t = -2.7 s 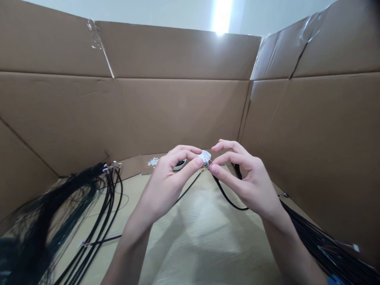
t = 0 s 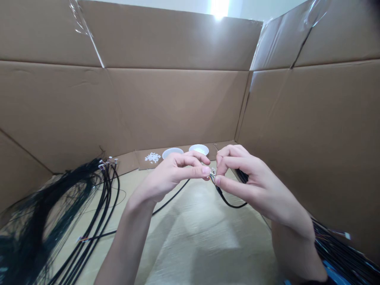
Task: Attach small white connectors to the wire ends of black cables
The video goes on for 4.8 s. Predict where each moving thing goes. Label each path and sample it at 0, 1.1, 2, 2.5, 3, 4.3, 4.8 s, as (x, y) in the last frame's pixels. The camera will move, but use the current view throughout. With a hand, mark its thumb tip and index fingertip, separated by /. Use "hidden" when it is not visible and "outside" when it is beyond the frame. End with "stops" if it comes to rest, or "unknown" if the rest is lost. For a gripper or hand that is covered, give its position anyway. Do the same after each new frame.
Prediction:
black cable with loose colored wire ends: (231, 206) (231, 207) (231, 210) (231, 201) (220, 190) (227, 190) (231, 193)
small white connector: (210, 172) (214, 171) (210, 169) (207, 167) hidden (205, 156) (206, 155)
left hand: (214, 174)/(210, 182) (219, 172)/(217, 182) (222, 175)/(215, 186) (211, 167)/(207, 178) (210, 165)/(206, 175) (206, 154)/(205, 162) (203, 154)/(204, 159)
right hand: (213, 177)/(223, 189) (219, 179)/(224, 189) (218, 180)/(226, 192) (214, 168)/(218, 178) (215, 166)/(215, 178) (203, 158)/(202, 162) (206, 153)/(207, 159)

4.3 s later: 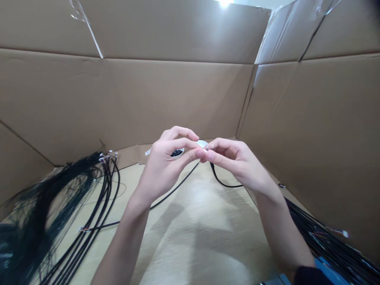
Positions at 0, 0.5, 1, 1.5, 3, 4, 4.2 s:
black cable with loose colored wire ends: (227, 186) (230, 190) (240, 188) (246, 188) (254, 197) stops
black cable with white connectors on both ends: (155, 206) (155, 206) (150, 208) (146, 204) (177, 225) (190, 239) (191, 239)
small white connector: (205, 151) (206, 150) (221, 131) (237, 122) (233, 138) (231, 142) (230, 142)
left hand: (206, 149)/(204, 158) (203, 149)/(204, 154) (198, 163)/(194, 161) (201, 151)/(200, 153) (224, 167)/(219, 175) (222, 170)/(222, 185) (227, 169)/(224, 187)
right hand: (203, 153)/(202, 158) (206, 149)/(207, 155) (225, 125)/(223, 137) (240, 121)/(237, 127) (232, 149)/(226, 151) (221, 145)/(225, 165) (221, 145)/(226, 167)

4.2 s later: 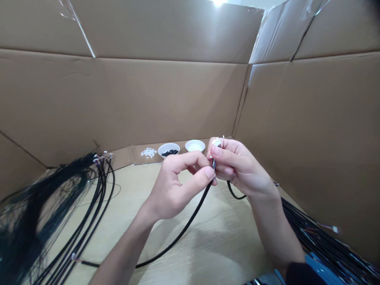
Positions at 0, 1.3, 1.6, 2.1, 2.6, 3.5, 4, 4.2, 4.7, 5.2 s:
black cable with loose colored wire ends: (236, 197) (230, 200) (221, 187) (219, 169) (219, 166) (215, 164) (221, 158) (221, 182) (221, 186) (221, 191)
black cable with white connectors on both ends: (178, 239) (164, 223) (164, 228) (101, 254) (164, 237) (159, 218) (153, 218) (151, 224) (150, 245) (153, 243)
small white connector: (217, 142) (202, 142) (201, 143) (201, 148) (195, 152) (195, 150) (197, 155) (200, 157) (200, 156) (196, 152)
left hand: (215, 169)/(212, 186) (189, 143)/(197, 154) (186, 142)/(195, 152) (200, 145)/(198, 160) (197, 151)/(176, 166) (195, 148)/(188, 164) (198, 153)/(194, 170) (201, 153)/(197, 170) (208, 156)/(190, 170) (201, 151)/(195, 165)
right hand: (207, 145)/(214, 167) (202, 151)/(200, 150) (199, 150)/(201, 149) (196, 156)/(200, 159) (197, 157)/(204, 160) (198, 155)/(199, 158) (201, 155)/(205, 160) (205, 149)/(207, 155) (209, 150)/(212, 154) (204, 148)/(207, 151)

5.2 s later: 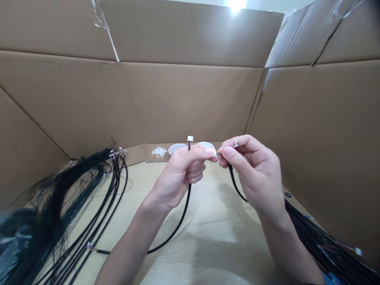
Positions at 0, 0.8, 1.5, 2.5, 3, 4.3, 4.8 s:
black cable with loose colored wire ends: (239, 193) (239, 190) (239, 196) (246, 206) (246, 205) (242, 206) (242, 199)
black cable with white connectors on both ends: (173, 235) (173, 239) (168, 222) (180, 227) (175, 223) (128, 233) (168, 209)
small white connector: (214, 153) (212, 148) (215, 152) (223, 165) (219, 163) hidden (217, 156)
left hand: (219, 152)/(212, 165) (213, 145)/(197, 164) (217, 151)/(200, 168) (228, 164)/(207, 176) (223, 159)/(200, 173) (223, 165)/(221, 175) (216, 155)/(210, 159)
right hand: (221, 150)/(225, 152) (221, 158)/(218, 159) (224, 151)/(219, 152) (226, 170)/(232, 175) (225, 171)/(230, 176) (222, 173)/(229, 180) (221, 164)/(226, 165)

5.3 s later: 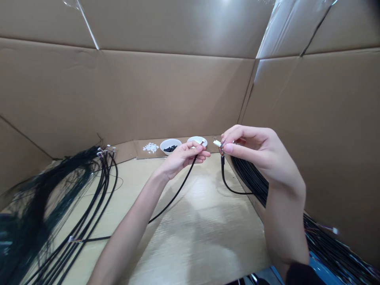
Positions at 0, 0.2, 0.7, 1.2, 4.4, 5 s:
black cable with loose colored wire ends: (232, 191) (234, 190) (235, 191) (235, 190) (213, 159) (221, 162)
black cable with white connectors on both ends: (160, 214) (165, 212) (168, 214) (170, 215) (148, 225) (148, 225)
small white connector: (217, 143) (220, 141) (221, 141) (221, 141) (189, 147) (192, 153)
left hand: (206, 146)/(201, 151) (208, 146)/(204, 152) (213, 149)/(210, 157) (217, 152)/(217, 162) unknown
right hand: (222, 148)/(226, 152) (225, 147)/(228, 151) (225, 146)/(228, 150) (225, 146)/(227, 149) (195, 150)/(195, 154) (196, 160)/(194, 164)

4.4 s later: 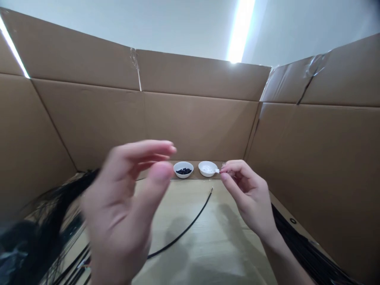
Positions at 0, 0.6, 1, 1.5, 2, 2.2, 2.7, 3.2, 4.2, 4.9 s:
black cable with loose colored wire ends: (237, 182) (245, 184) (248, 215) (252, 217) (253, 218) (254, 220) (257, 218) (258, 217) (255, 213) (255, 214)
small white connector: (217, 170) (221, 175) (220, 172) (223, 171) (218, 169) (219, 170) (221, 174) (220, 174) (228, 173) (231, 177)
right hand: (222, 173)/(221, 176) (224, 181)/(223, 184) (224, 180)/(226, 181) (225, 177)/(232, 176) (223, 178)/(223, 181) (223, 179)/(222, 180) (231, 179)/(229, 184) (229, 174)/(227, 178) (229, 168)/(228, 175) (233, 183)/(239, 195)

